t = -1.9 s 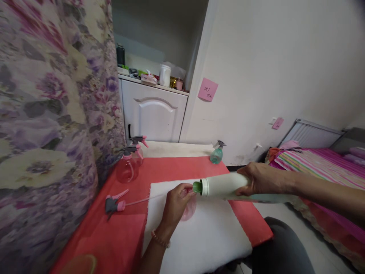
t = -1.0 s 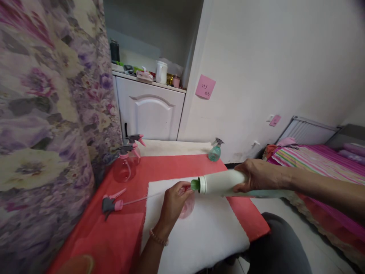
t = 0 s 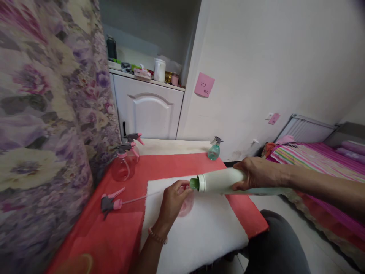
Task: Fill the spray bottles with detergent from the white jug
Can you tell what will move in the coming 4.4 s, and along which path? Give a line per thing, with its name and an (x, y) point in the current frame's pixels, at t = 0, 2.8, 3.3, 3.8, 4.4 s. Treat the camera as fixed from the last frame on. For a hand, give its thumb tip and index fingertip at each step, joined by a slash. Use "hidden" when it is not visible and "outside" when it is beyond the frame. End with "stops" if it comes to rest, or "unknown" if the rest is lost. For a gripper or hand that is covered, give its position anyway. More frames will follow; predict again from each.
white detergent jug with green spout: (240, 183) (203, 167) (203, 171) (204, 175) (204, 175)
clear pink spray bottle body: (185, 202) hidden hidden (178, 201) (178, 201)
right hand: (235, 188)/(239, 181) (222, 171)/(218, 165) (235, 197)/(234, 190) (229, 247)/(226, 234) (223, 260)/(218, 251)

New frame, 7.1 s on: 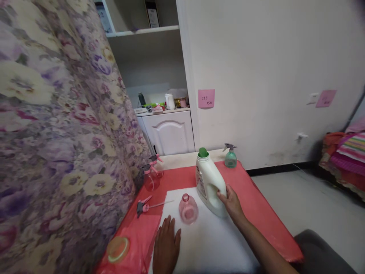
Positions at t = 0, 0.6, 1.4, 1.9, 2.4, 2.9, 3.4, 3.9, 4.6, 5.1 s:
white detergent jug with green spout: (211, 183) (206, 177) stops
grey and pink spray head with tube: (143, 207) (143, 207) (143, 207) (145, 207) (147, 207) (175, 211) (189, 203) (223, 206) (229, 212) (223, 214)
left hand: (177, 231)/(173, 220) (177, 231)/(173, 221) (154, 217)/(155, 211) unknown
right hand: (218, 191)/(218, 188) (216, 187)/(218, 180) (211, 258)/(209, 253) unknown

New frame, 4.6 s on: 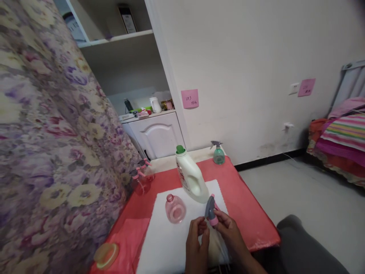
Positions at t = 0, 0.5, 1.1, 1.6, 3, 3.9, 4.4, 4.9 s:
clear pink spray bottle body: (175, 209) (175, 209) (175, 209) (175, 209) (175, 212) (178, 240) (177, 242) (176, 245)
grey and pink spray head with tube: (211, 210) (203, 213) (218, 210) (217, 208) (228, 200) (192, 187) (165, 212) (164, 216)
left hand: (207, 228)/(207, 221) (209, 226)/(206, 219) (218, 229)/(217, 219) (210, 235)/(213, 234) (177, 214)/(172, 200) (177, 229)/(177, 217) (177, 228)/(177, 220) (175, 228)/(176, 221)
right hand: (213, 222)/(211, 212) (213, 231)/(207, 216) (216, 224)/(214, 216) (217, 219)/(213, 214) (229, 210)/(227, 203) (191, 198)/(194, 185) (171, 219)/(171, 217) (170, 223)/(167, 218)

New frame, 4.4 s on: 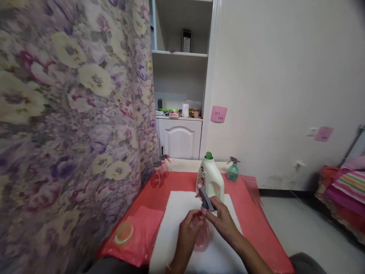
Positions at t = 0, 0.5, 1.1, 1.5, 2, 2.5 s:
grey and pink spray head with tube: (205, 200) (202, 204) stops
right hand: (204, 210)/(203, 208) (202, 213)/(198, 209) (200, 216)/(200, 214) (202, 219)/(200, 215) (205, 218)/(204, 215) (205, 229)/(205, 212)

